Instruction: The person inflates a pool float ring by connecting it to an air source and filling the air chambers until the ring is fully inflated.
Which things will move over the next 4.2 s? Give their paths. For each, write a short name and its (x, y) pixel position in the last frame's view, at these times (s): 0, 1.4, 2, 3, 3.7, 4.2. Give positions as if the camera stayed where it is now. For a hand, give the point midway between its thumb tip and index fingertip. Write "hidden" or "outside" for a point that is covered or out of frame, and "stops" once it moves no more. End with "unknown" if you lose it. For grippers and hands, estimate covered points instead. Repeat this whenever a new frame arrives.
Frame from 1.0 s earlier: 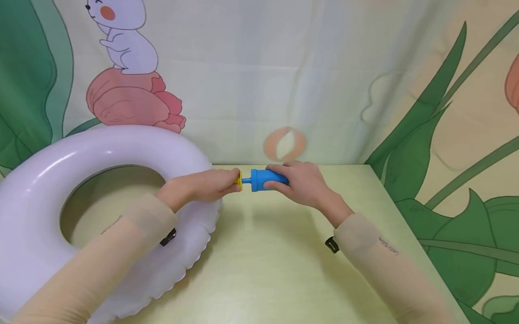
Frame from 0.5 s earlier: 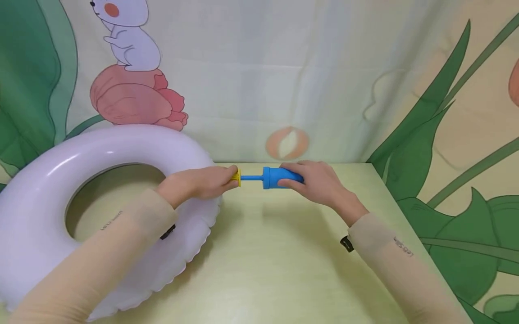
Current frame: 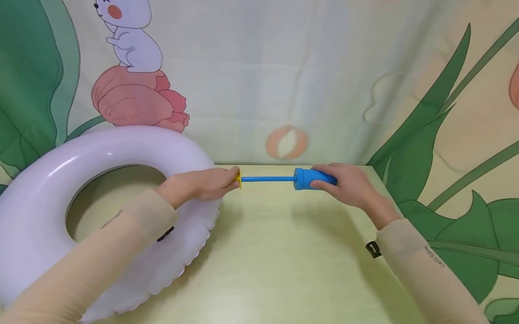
blue hand pump with yellow nozzle: (302, 179) (306, 180) (267, 181) (296, 180) (273, 181) (309, 177)
left hand: (233, 183) (238, 182) (245, 184) (241, 183) stops
right hand: (300, 175) (302, 176) (264, 177) (293, 176) (271, 177) (307, 175)

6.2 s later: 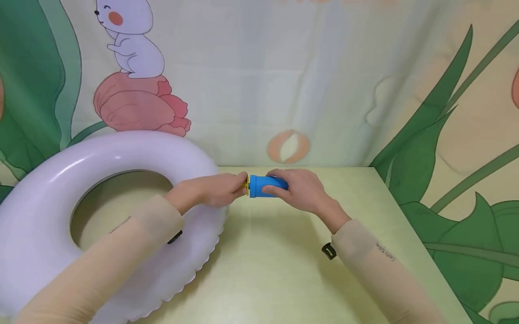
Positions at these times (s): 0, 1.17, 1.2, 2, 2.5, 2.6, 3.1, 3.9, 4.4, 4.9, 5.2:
inflatable swim ring, white with a printed side: (111, 225) (116, 228) (116, 228) (112, 236) stops
blue hand pump with yellow nozzle: (264, 186) (287, 182) (284, 183) (262, 192) (260, 197) (260, 197) (260, 199) (273, 184) (313, 190) (317, 196) (323, 197)
left hand: (240, 188) (242, 187) (242, 187) (228, 185) (206, 184) (205, 184) (206, 185) (201, 188) stops
right hand: (260, 182) (283, 179) (280, 179) (256, 188) (251, 193) (248, 191) (239, 195) (253, 179) (285, 183) (291, 187) (295, 187)

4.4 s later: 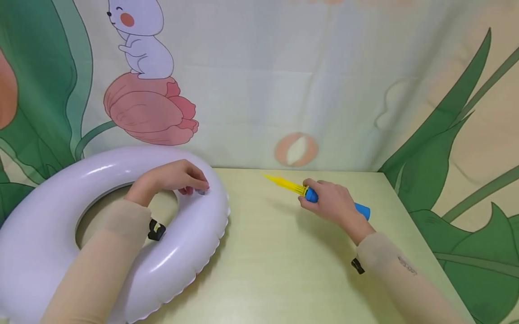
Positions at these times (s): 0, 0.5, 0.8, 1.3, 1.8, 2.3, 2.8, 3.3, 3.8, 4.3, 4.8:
inflatable swim ring, white with a printed side: (114, 234) (114, 234) (114, 234) (114, 235) (119, 234) (151, 233) (184, 234) (185, 234) (185, 234) (186, 235) (190, 232)
blue hand pump with yellow nozzle: (320, 197) (324, 202) (330, 204) (335, 208) (338, 216) (337, 221) (338, 221) (346, 217) stops
left hand: (207, 187) (205, 188) (204, 189) (205, 192) (212, 194) (234, 195) (260, 194) (225, 200) (152, 195) (102, 206) (108, 214)
right hand: (291, 188) (297, 193) (302, 192) (311, 191) (318, 197) (318, 200) (309, 192) (284, 196) (280, 201) stops

